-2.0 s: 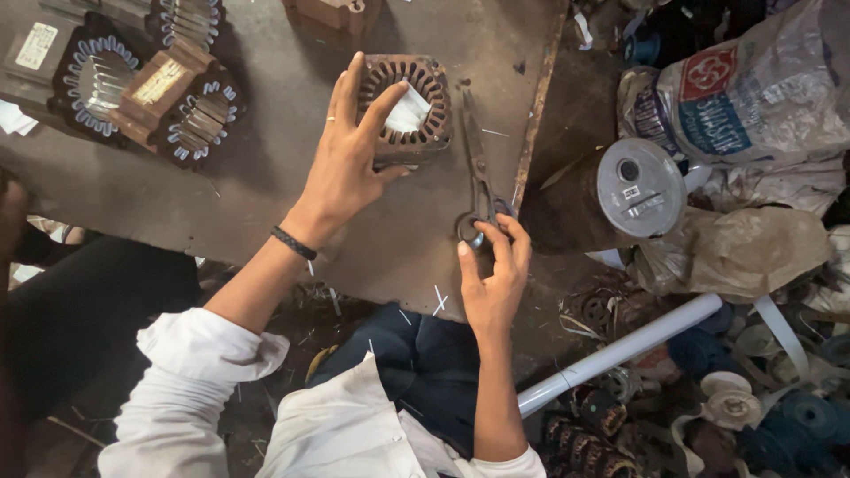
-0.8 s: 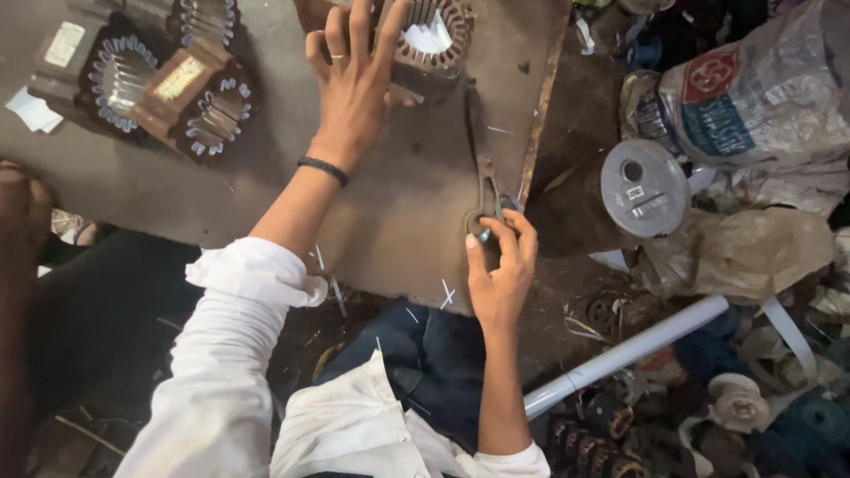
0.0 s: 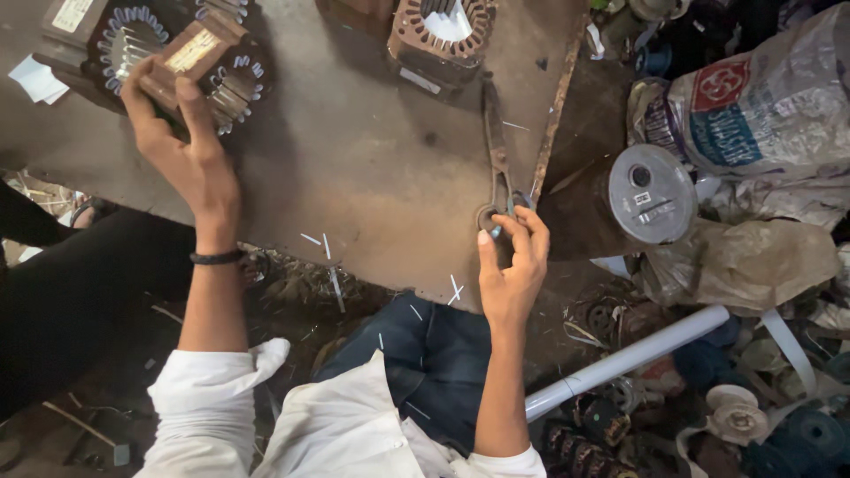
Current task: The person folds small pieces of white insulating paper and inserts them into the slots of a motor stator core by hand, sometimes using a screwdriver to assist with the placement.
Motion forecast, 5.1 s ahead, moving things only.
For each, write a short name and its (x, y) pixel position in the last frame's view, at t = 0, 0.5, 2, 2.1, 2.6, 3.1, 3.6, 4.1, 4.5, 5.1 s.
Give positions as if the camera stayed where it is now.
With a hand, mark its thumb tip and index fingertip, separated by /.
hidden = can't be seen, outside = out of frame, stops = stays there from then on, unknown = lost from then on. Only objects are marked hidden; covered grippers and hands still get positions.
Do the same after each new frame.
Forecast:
brown stator core with a worn yellowish label: (205, 72) (245, 102) (418, 173) (418, 173) (418, 173) (418, 173) (418, 173) (423, 175) (407, 211) (400, 205)
small white piece of insulating paper: hidden hidden hidden hidden hidden hidden (404, 276) (464, 247) (441, 225) (446, 225)
left hand: (182, 88)/(161, 65) (218, 105)/(222, 111) (79, 113)/(83, 110) (86, 88)/(90, 86) (107, 89)/(110, 79) (128, 145)/(126, 125) (393, 280)/(400, 259) (407, 215)/(405, 183) (386, 257)/(394, 227) (387, 193)/(380, 186)
right hand: (483, 236)/(498, 219) (482, 234)/(498, 219) (481, 229)/(497, 212) (481, 230)/(496, 213) (483, 231)/(498, 216) (483, 233)/(499, 218) (459, 279)/(467, 248) (473, 246)/(475, 230) (448, 228)/(451, 215) (421, 206)/(430, 193)

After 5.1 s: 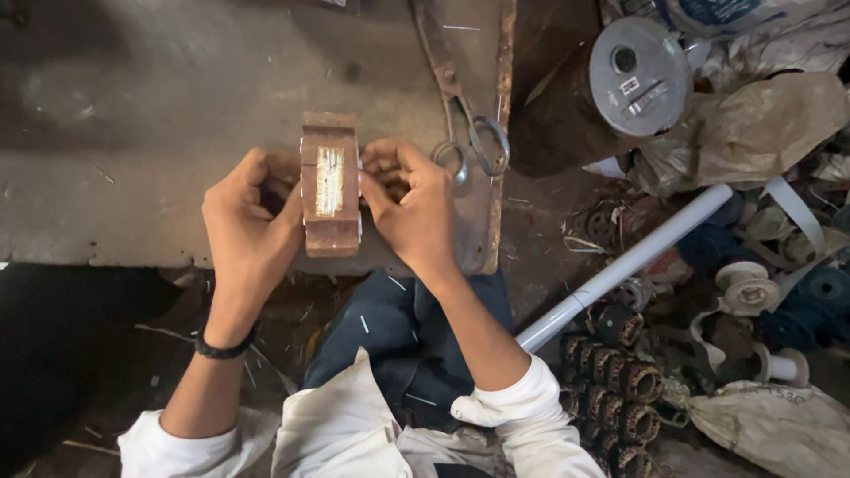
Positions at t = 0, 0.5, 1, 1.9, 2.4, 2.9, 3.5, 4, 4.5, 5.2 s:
brown stator core with a worn yellowish label: (331, 183) (307, 175) (241, 116) (237, 123) stops
small white piece of insulating paper: (390, 194) (394, 193) (377, 198) (396, 292) (409, 308) (411, 310) (401, 317) (392, 323) (397, 316) (405, 312)
left hand: (306, 176)/(296, 168) (251, 185)/(298, 180) (167, 135)/(188, 146) (399, 294)/(398, 273) (413, 307)/(415, 293) (413, 311)/(417, 299) (408, 312)/(399, 304) (393, 304)/(388, 298) (390, 300)/(387, 295) (400, 305)/(405, 296)
right hand: (358, 177)/(363, 159) (412, 187)/(413, 182) (398, 197)/(399, 190) (430, 291)/(407, 290) (436, 309)/(424, 303) (426, 305)/(427, 302) (416, 305)/(419, 300) (405, 310)/(409, 298) (420, 305)/(411, 298) (416, 303)/(420, 302)

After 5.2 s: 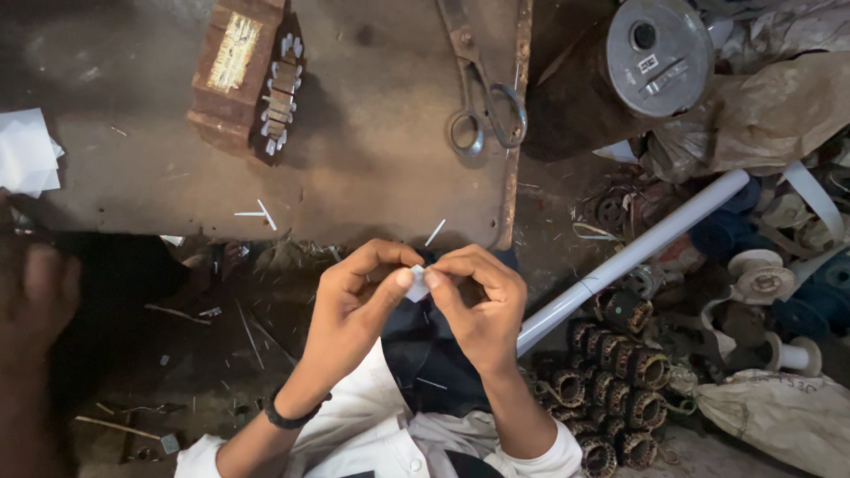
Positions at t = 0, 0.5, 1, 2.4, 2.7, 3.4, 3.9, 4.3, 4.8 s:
small white piece of insulating paper: (417, 283) (412, 293) (420, 270) (386, 196) (378, 193) (388, 199) (394, 191) (379, 194) (378, 196)
left hand: (412, 275)/(417, 267) (416, 280)/(410, 278) (425, 249)/(417, 244) (378, 227)/(400, 192) (383, 218)/(393, 184) (378, 222)/(379, 200) (368, 219)/(387, 189) (363, 217)/(383, 189) (357, 216)/(385, 187)
right hand: (429, 275)/(432, 274) (424, 284)/(431, 283) (433, 266)/(439, 270) (421, 234)/(412, 205) (421, 230)/(416, 197) (412, 245)/(399, 196) (412, 238)/(404, 204) (412, 234)/(400, 203) (410, 245)/(400, 221)

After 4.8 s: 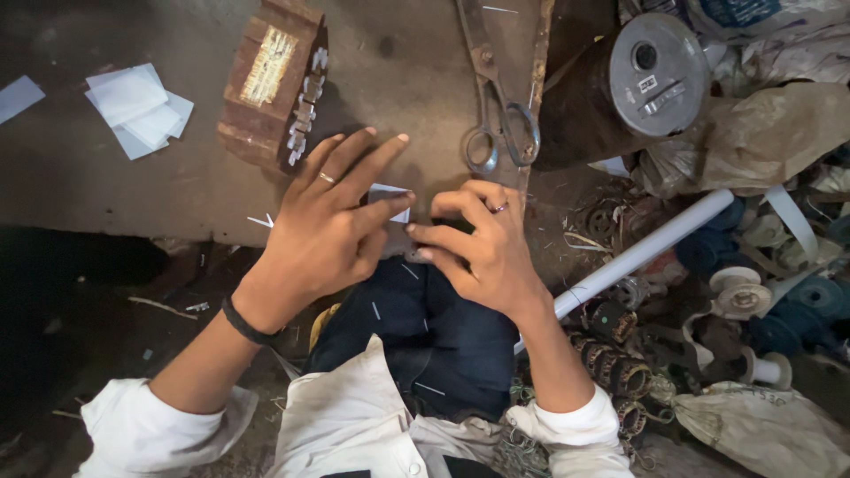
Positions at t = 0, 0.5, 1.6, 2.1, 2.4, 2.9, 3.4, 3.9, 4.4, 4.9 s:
red-handled screwdriver: hidden hidden hidden hidden hidden hidden (468, 220) (480, 226) (466, 228) (452, 239)
left hand: (373, 226)/(403, 199) (402, 239)/(407, 204) unknown
right hand: (424, 256)/(416, 233) (434, 233)/(432, 218) (426, 245)/(411, 219) (432, 247)/(416, 215) (430, 246)/(417, 215) (429, 246)/(417, 218) (424, 248)/(412, 219) (427, 253)/(425, 217) (446, 233)/(458, 188) (453, 234)/(442, 223)

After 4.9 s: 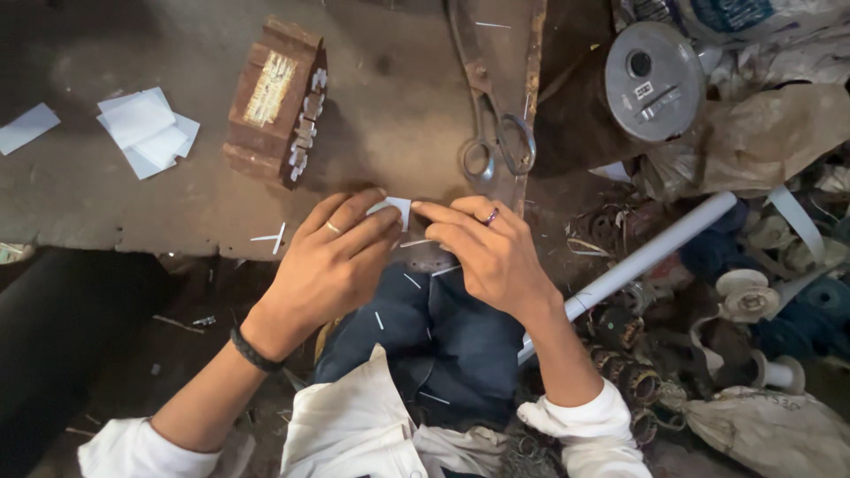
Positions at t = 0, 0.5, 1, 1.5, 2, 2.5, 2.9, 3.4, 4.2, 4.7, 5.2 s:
small white piece of insulating paper: (392, 212) (401, 227) (399, 214) (391, 214) (391, 218) (393, 219) (393, 220) (392, 217) (388, 221) (409, 226) (399, 277)
red-handled screwdriver: (446, 246) (434, 257) (423, 267) (441, 225) (434, 226) (427, 216) (427, 227) (428, 235) (470, 220) (409, 116) (426, 102)
left hand: (385, 247)/(393, 231) (380, 244)/(404, 206) (398, 241)/(405, 207) (404, 237)/(404, 215) (373, 247)/(402, 215) (373, 242)/(403, 214) (375, 249)/(405, 217) (382, 260)/(405, 213) (397, 267)/(406, 234) (397, 270)/(409, 239) (376, 299)/(390, 279)
right hand: (448, 242)/(437, 231) (434, 256)/(426, 248) (454, 258)/(434, 251) (482, 242)/(447, 219) (473, 236)/(444, 221) (453, 224)/(434, 214) (449, 234)/(434, 223) (456, 227)/(434, 223) (447, 221)/(429, 212) (453, 141)/(421, 108) (430, 262)/(424, 231)

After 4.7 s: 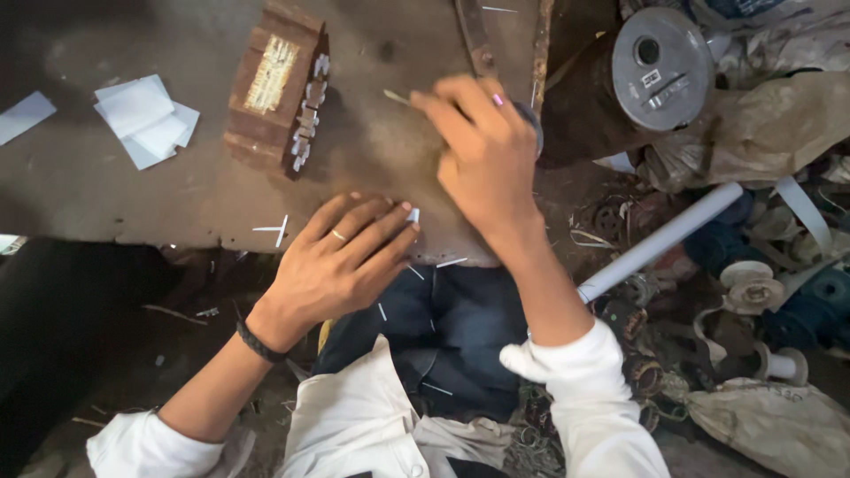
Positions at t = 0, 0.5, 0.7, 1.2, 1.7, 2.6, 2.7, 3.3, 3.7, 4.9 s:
brown stator core with a worn yellowish label: (278, 88) (278, 88) (278, 88) (287, 93) (353, 192) (334, 190) (334, 188) (330, 190) (327, 190) (347, 176)
small white piece of insulating paper: (410, 215) (401, 263) (409, 249) (426, 206) (384, 189) hidden hidden hidden hidden hidden
red-handled screwdriver: (409, 102) (423, 87) stops
left hand: (399, 257)/(410, 225) (379, 286)/(392, 266) (400, 279)/(412, 268) (276, 166)/(292, 146) (353, 247)/(357, 210) (309, 174)/(301, 166) (308, 171)/(300, 165) (304, 172)/(295, 165) (307, 172)/(297, 167) (304, 166)/(306, 160)
right hand: (453, 126)/(421, 93) (431, 249)/(425, 217) (426, 264)/(420, 235) (440, 205)/(439, 185) (396, 192)/(399, 174) (356, 170)/(367, 164) (354, 171)/(366, 158) (350, 173)/(351, 114) (346, 174)/(345, 120) (354, 169)/(358, 122)

